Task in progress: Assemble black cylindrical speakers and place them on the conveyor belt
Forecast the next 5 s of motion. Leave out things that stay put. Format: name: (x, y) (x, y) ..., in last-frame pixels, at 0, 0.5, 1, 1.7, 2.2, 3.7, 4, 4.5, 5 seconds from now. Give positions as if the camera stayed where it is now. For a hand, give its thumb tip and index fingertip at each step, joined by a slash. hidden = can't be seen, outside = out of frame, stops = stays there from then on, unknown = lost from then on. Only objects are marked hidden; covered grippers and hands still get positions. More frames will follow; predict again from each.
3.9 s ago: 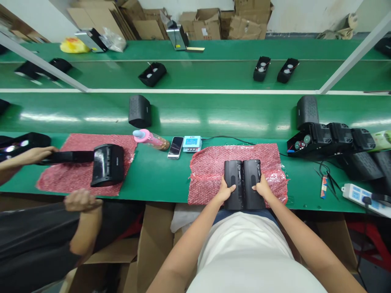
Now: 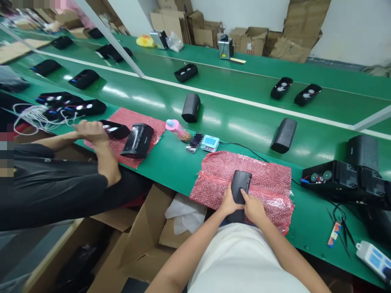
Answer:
left hand: (244, 208)/(230, 183) (242, 203)/(230, 183) (240, 201)/(229, 183) stops
right hand: (247, 203)/(241, 191) (243, 204)/(238, 193) (243, 209)/(238, 196) (245, 203)/(241, 191) (241, 208)/(239, 190) (241, 214)/(239, 197) stops

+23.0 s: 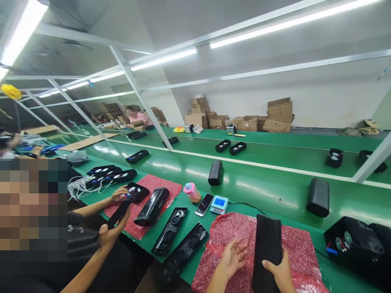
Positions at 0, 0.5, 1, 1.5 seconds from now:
black cylindrical speaker: (268, 254) (287, 187) (284, 180) (288, 178)
black cylindrical speaker: (215, 173) (215, 173) (217, 169) (253, 195)
left hand: (237, 238)/(243, 240) (220, 184)/(218, 182) (220, 173)/(212, 167) (238, 197)/(247, 196)
right hand: (269, 256)/(276, 245) (281, 185)/(296, 181) (284, 186)/(291, 182) (293, 200)/(289, 201)

